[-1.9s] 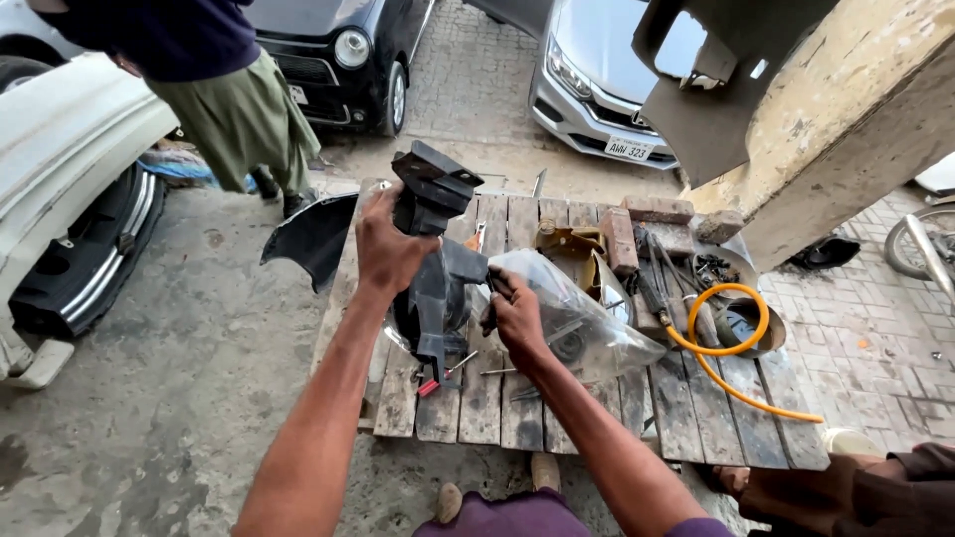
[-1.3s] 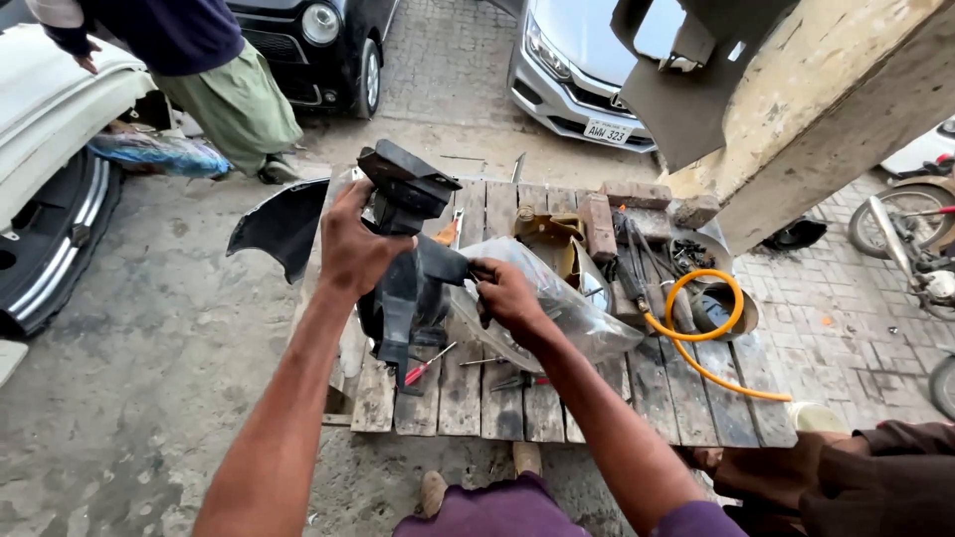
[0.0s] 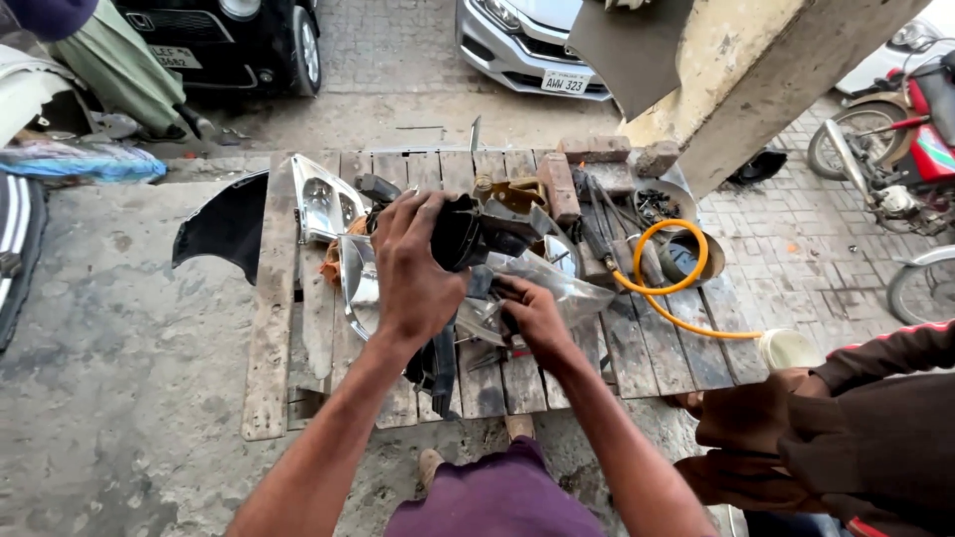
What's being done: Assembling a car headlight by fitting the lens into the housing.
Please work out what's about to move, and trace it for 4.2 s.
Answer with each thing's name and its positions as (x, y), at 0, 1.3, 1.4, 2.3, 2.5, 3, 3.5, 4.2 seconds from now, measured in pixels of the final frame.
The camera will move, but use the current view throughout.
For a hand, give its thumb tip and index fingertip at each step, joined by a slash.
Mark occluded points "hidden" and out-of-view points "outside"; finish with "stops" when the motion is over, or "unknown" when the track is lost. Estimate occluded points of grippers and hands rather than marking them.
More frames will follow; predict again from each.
black headlight housing: (443, 286) (329, 268) (325, 262) (342, 256) (336, 257) stops
dark-handled pliers: (506, 303) (435, 258) (434, 261) (439, 264) (422, 275) (422, 272) (438, 245) (422, 260)
left hand: (464, 266)/(452, 196) (323, 236)/(295, 175) (326, 233)/(294, 179) (332, 227)/(299, 165) (327, 226)/(283, 163) (325, 229)/(279, 162) (324, 223)/(279, 159) (318, 229)/(271, 165)
right hand: (505, 310)/(494, 279) (419, 259)/(400, 247) (418, 261)/(402, 248) (432, 267)/(416, 244) (422, 277)/(413, 247) (417, 275)/(409, 243) (428, 248)/(415, 232) (415, 264)/(408, 241)

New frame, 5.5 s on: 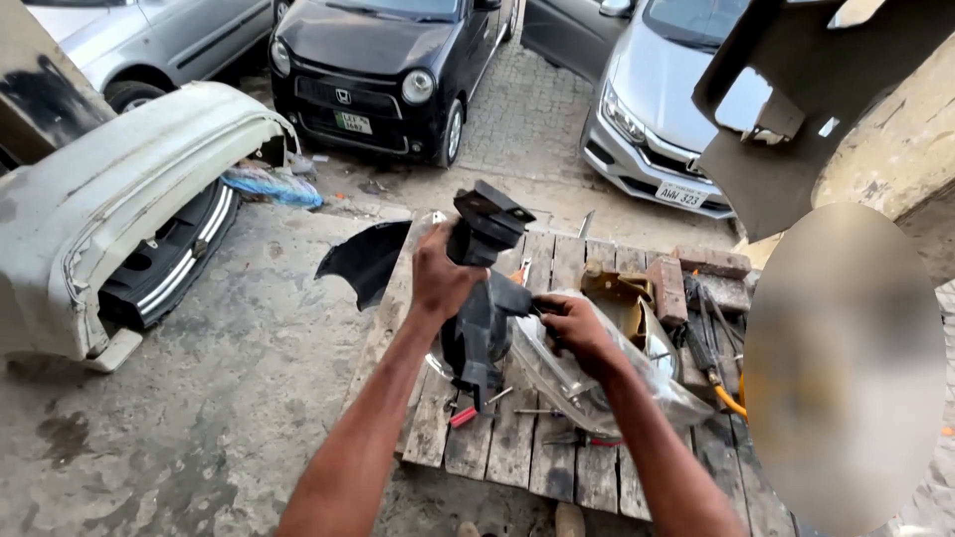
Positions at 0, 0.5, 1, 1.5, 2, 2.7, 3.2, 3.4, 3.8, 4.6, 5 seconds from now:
dark-handled pliers: (551, 316) (555, 317) (537, 331) (565, 325) (537, 329) (574, 305) (542, 324) (538, 328) (565, 313) (556, 315) (553, 315)
left hand: (479, 270)/(462, 219) (483, 281)/(473, 227) (473, 281)/(459, 225) (493, 292)/(485, 232) (474, 278)/(451, 220) (498, 277)/(481, 215) (477, 279)/(454, 221) (477, 282)/(456, 223) (491, 277)/(472, 218) (482, 277)/(464, 217) (491, 265)/(470, 209)
right hand: (542, 323)/(532, 301) (546, 317)/(528, 307) (533, 329)/(530, 306) (553, 326)/(532, 314) (535, 327)/(531, 303) (567, 305)/(550, 293) (539, 321)/(533, 297) (534, 325)/(530, 301) (554, 315)/(532, 306) (545, 323)/(536, 303) (543, 320)/(536, 297)

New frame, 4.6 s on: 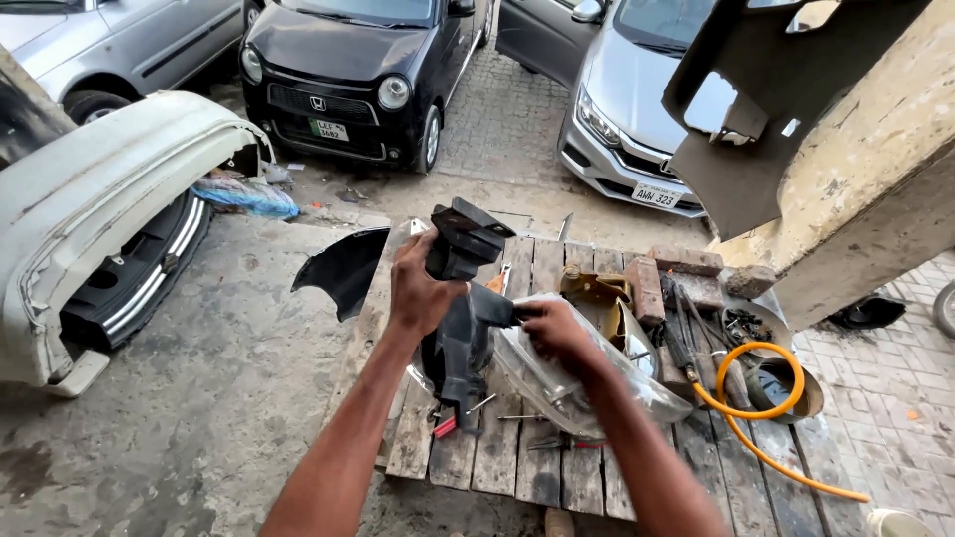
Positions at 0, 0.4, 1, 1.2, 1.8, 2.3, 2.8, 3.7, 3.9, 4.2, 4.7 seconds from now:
black headlight housing: (461, 310) (468, 296) (467, 296) (466, 296) (465, 304) (455, 308) (468, 301) (475, 303) (473, 299) (467, 290) (473, 290)
dark-handled pliers: (533, 321) (530, 321) (548, 306) (525, 321) (538, 310) (510, 330) (541, 307) (545, 310) (549, 276) hidden hidden
left hand: (457, 287)/(436, 227) (465, 273)/(442, 218) (467, 271)/(443, 215) (461, 273)/(436, 216) (462, 280)/(441, 224) (448, 286)/(424, 230) (461, 278)/(440, 225) (471, 277)/(451, 221) (468, 277)/(445, 222) (462, 262)/(438, 213) (471, 258)/(451, 208)
right hand: (523, 329)/(513, 309) (520, 327)/(512, 304) (546, 309)/(534, 293) (521, 324)/(515, 302) (533, 311)/(518, 298) (510, 334)/(509, 308) (540, 315)/(524, 292) (538, 312)/(519, 303) (543, 270)/(535, 258) (561, 230)/(546, 189) (543, 263)/(533, 241)

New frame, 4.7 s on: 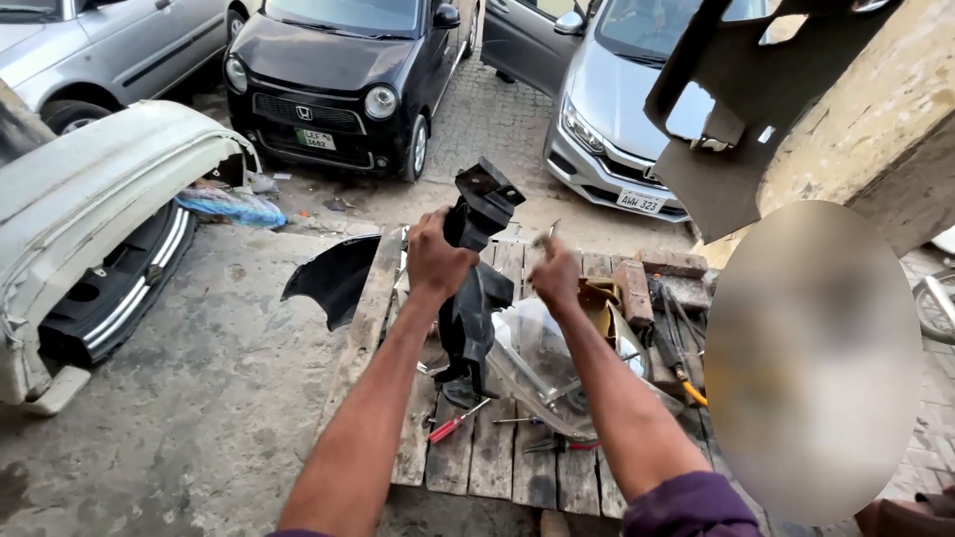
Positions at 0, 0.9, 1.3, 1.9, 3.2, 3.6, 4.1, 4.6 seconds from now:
black headlight housing: (470, 289) (471, 307) (468, 300) (476, 311) (474, 305) (469, 304) (471, 311) (468, 301)
dark-handled pliers: hidden (541, 316) (520, 328) (546, 317) (539, 315) (516, 335) (542, 317) (517, 333)
left hand: (468, 258)/(448, 209) (473, 281)/(458, 222) (463, 278)/(441, 224) (481, 291)/(464, 231) (474, 286)/(452, 232) (461, 284)/(442, 230) (470, 288)/(454, 234) (461, 282)/(437, 228)
right hand: (538, 264)/(528, 242) (534, 317)/(518, 307) (516, 326)/(512, 306) (539, 317)/(520, 308) (531, 315)/(524, 297) (514, 333)/(515, 310) (530, 319)/(514, 306) (511, 327)/(509, 304)

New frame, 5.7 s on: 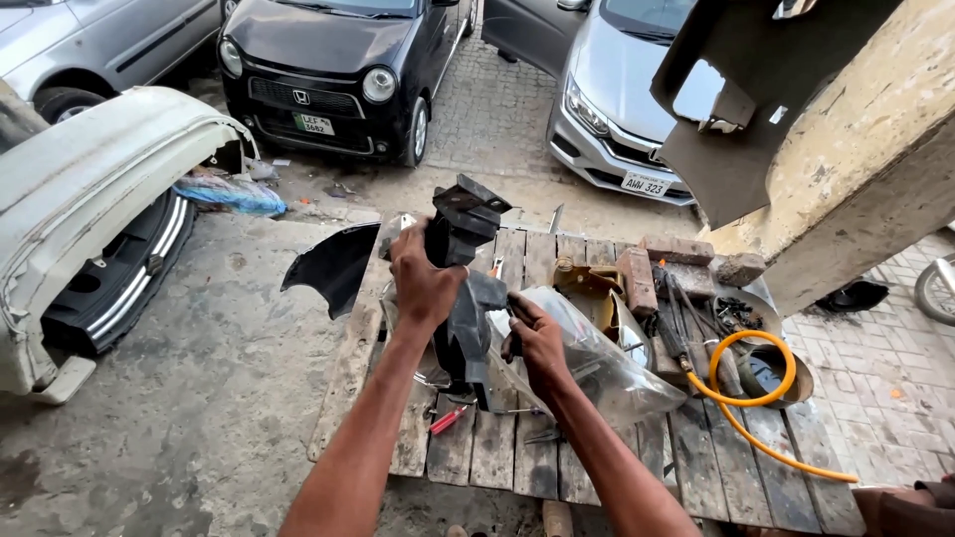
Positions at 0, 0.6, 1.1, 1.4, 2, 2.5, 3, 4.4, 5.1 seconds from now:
black headlight housing: (466, 292) (474, 299) (466, 297) (476, 302) (464, 297) (462, 295) (460, 301) (467, 302) (504, 329)
dark-handled pliers: (516, 325) (546, 301) (526, 322) (548, 308) (523, 322) (532, 311) (515, 332) (532, 277) (574, 305)
left hand: (455, 271)/(430, 216) (477, 279)/(459, 220) (461, 276)/(439, 218) (475, 279)/(457, 219) (459, 275)/(436, 219) (459, 276)/(437, 217) (453, 277)/(432, 222) (463, 240)/(431, 224) (523, 349)/(507, 288)
right hand: (514, 322)/(513, 297) (540, 302)/(520, 292) (521, 321)/(514, 299) (543, 307)/(521, 299) (521, 326)/(515, 304) (524, 313)/(511, 292) (513, 333)/(515, 303) (506, 273)/(505, 256) (566, 320)/(536, 279)

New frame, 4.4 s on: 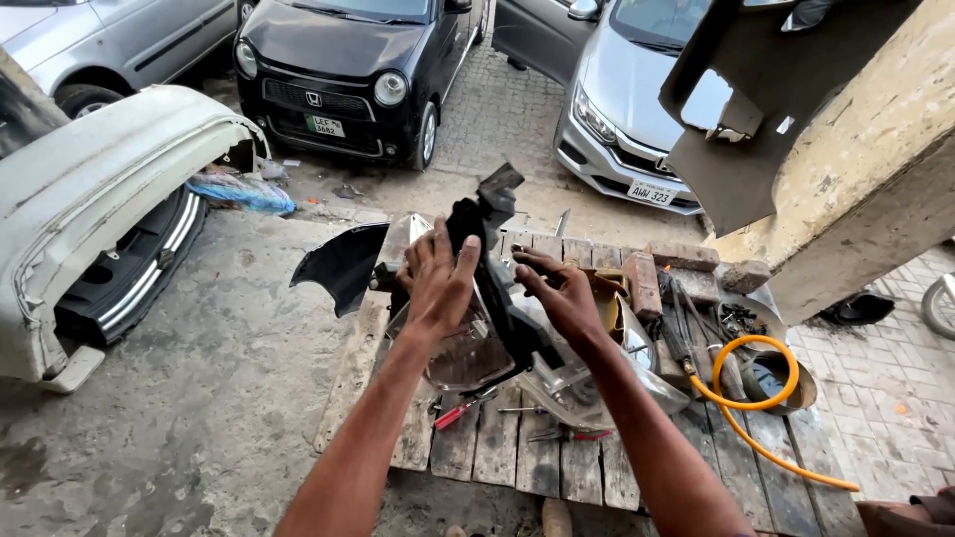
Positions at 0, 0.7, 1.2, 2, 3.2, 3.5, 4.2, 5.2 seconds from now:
black headlight housing: (476, 295) (512, 323) (566, 352) (495, 299) (536, 333) (541, 342) (546, 343) (448, 318)
dark-handled pliers: (540, 273) (580, 301) (579, 296) (577, 289) (591, 316) hidden hidden (524, 338)
left hand: (474, 235)/(443, 219) (530, 343)/(515, 284) (569, 375)/(557, 321) (485, 292)/(477, 260) (529, 323)/(553, 262) (531, 332)/(568, 272) (526, 337)/(565, 283) (454, 295)/(450, 254)
right hand: (515, 269)/(514, 253) (573, 315)/(544, 275) (614, 339)/(617, 316) (569, 299)/(564, 271) (572, 286)/(576, 296) (573, 302)/(574, 298) (573, 299)/(572, 300) (510, 334)/(508, 313)

